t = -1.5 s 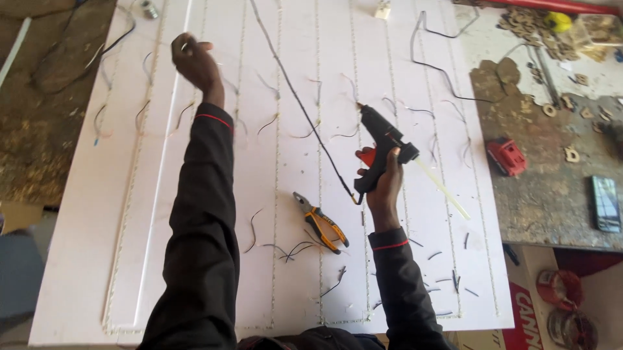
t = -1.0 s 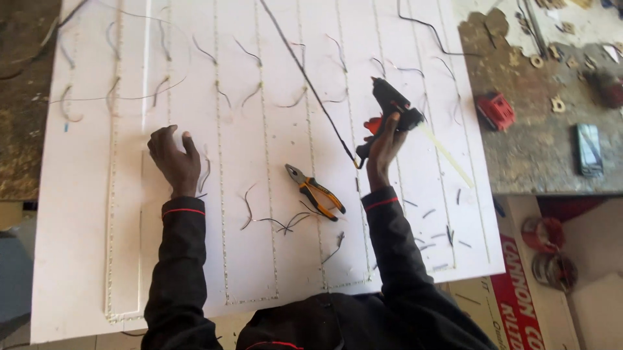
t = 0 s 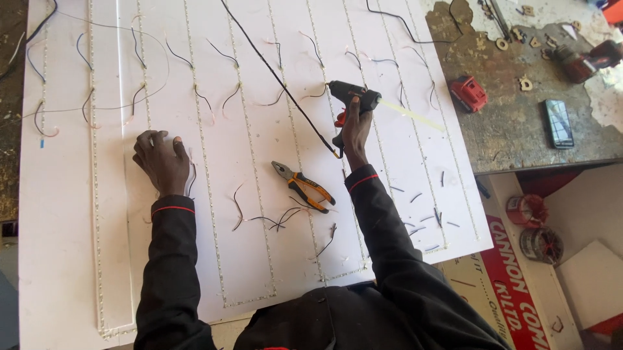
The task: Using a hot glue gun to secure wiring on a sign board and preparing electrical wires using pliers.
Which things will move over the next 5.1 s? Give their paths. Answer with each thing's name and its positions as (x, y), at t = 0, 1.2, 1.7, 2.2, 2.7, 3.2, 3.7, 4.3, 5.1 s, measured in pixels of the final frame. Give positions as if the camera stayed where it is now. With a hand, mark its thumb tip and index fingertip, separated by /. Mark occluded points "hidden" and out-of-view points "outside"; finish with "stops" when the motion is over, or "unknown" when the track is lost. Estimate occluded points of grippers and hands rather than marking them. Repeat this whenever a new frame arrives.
black hot glue gun with orange trigger: (354, 97) (354, 99) (357, 97) (386, 83) (381, 87) (385, 87) (385, 85) (390, 102) (387, 105)
right hand: (358, 94)/(352, 102) (356, 97)/(353, 105) (358, 96)/(355, 102) (392, 82)/(383, 78) (385, 87)/(379, 83) (389, 86)/(381, 83) (388, 85)/(383, 82) (393, 101)/(388, 94) (390, 107)/(385, 102)

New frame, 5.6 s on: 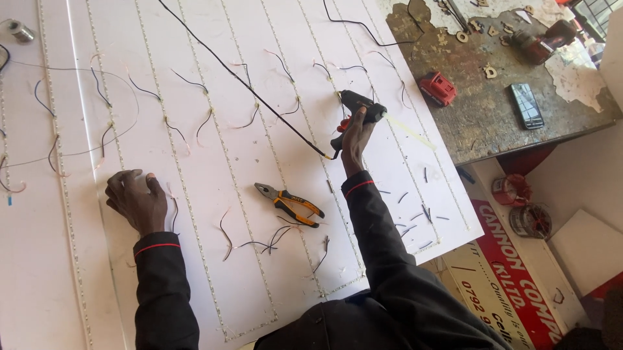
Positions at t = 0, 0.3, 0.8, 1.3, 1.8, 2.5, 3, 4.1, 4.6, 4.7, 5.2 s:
black hot glue gun with orange trigger: (362, 107) (362, 112) (384, 102) (387, 91) (388, 88) (391, 88) (391, 91) (391, 105) stops
left hand: (150, 179)/(141, 175) (150, 180)/(142, 175) (148, 178)/(141, 175) (147, 179)/(138, 174) (233, 149)/(229, 146) (224, 143)/(225, 151) stops
right hand: (365, 108)/(359, 104) (365, 114)/(360, 111) (387, 104)/(382, 98) (391, 90)/(385, 87) (393, 85)/(384, 90) (395, 85)/(389, 91) (395, 89)/(389, 94) (395, 102)/(388, 107) stops

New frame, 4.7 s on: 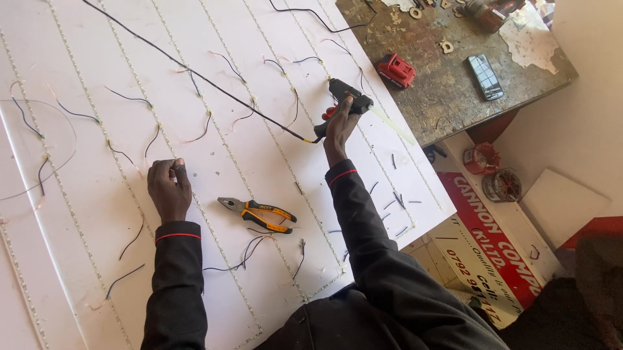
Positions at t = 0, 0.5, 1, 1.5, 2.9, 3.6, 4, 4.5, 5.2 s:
black hot glue gun with orange trigger: (349, 97) (352, 97) (350, 100) (354, 101) (369, 75) (373, 94) (373, 95) (373, 90) (372, 89)
right hand: (352, 94)/(346, 99) (355, 95)/(348, 101) (351, 97)/(345, 102) (355, 98)/(350, 101) (372, 71)/(367, 75) (376, 97)/(373, 99) (375, 94)/(371, 99) (374, 90)/(372, 95) (375, 88)/(371, 90)

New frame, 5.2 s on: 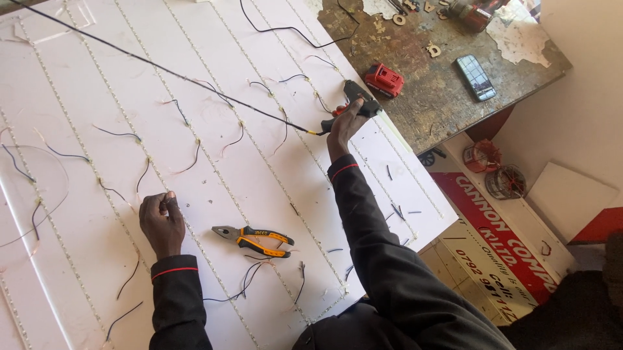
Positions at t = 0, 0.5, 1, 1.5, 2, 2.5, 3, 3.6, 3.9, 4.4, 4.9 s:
black hot glue gun with orange trigger: (361, 100) (361, 108) (322, 143) (330, 157) (347, 158) (343, 169) (358, 164) (361, 94) (369, 71) (381, 65) (349, 95)
left hand: (167, 193)/(170, 198) (167, 193)/(171, 198) (168, 194)/(171, 198) (170, 192)/(173, 199) (176, 192)/(175, 198) (175, 191)/(175, 195) (173, 192)/(175, 200) (242, 209)/(241, 205) (339, 167)/(334, 165) (337, 157)/(335, 157) (265, 151)/(268, 143)
right hand: (364, 99)/(361, 101) (361, 108)/(359, 111) (312, 146)/(315, 142) (309, 168)/(322, 160) (329, 165)/(329, 160) (332, 174)/(326, 172) (346, 174)/(334, 172) (349, 108)/(341, 106) (357, 81)/(352, 80) (371, 81)/(356, 73) (347, 116)/(334, 110)

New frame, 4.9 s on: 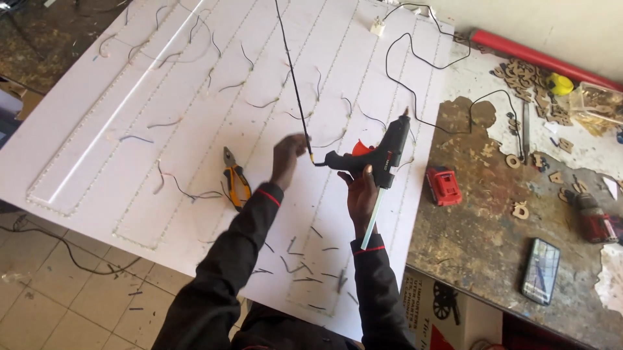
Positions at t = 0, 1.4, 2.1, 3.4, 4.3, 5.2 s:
black hot glue gun with orange trigger: (386, 154) (353, 151) (385, 166) (563, 192) (535, 180) (535, 181)
left hand: (301, 138)/(309, 137) (277, 138)/(281, 140) (298, 116)/(303, 115) (486, 207)/(512, 208) (486, 221)/(486, 201) (496, 220)/(496, 203)
right hand: (369, 166)/(365, 153) (321, 162)/(325, 146) (355, 191)/(354, 165) (562, 191)/(555, 188) (535, 203)/(528, 192) (560, 294)/(553, 278)

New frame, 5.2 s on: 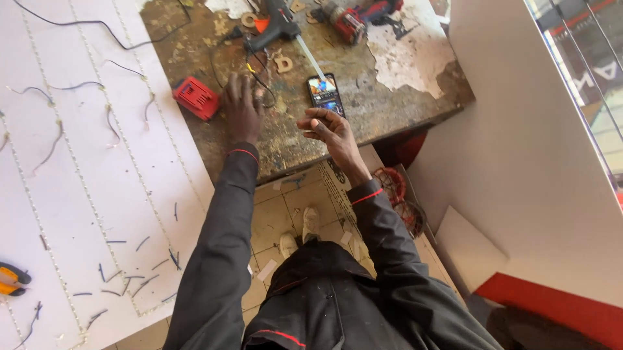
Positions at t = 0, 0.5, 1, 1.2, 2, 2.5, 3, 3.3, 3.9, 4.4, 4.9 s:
red wire spool: (389, 185) (389, 185) (382, 190) (381, 190) (349, 218) (299, 234) (208, 213) (169, 165) (166, 141) (159, 140) (159, 138)
black wire spool with red ties: (410, 219) (410, 219) (402, 225) (406, 222) (396, 206) (356, 208) (252, 168) (191, 76) (158, 17) (132, 12) (132, 12)
left hand: (260, 90)/(246, 75) (312, 151)/(310, 147) (381, 205)/(384, 189) (386, 206)/(383, 187) (341, 211)/(343, 216) (306, 241)/(300, 238) (207, 223)/(210, 230) (175, 168)/(174, 167) (172, 137)/(167, 125) (176, 135)/(161, 120) (166, 159)/(146, 134)
right hand: (313, 120)/(307, 109) (378, 160)/(373, 159) (393, 215)/(391, 212) (400, 207)/(399, 206) (386, 199)/(382, 194) (343, 199)/(329, 196) (241, 140)/(233, 137) (166, 66)/(157, 64) (138, 33)/(117, 20) (164, 121)/(147, 121) (174, 132)/(158, 125)

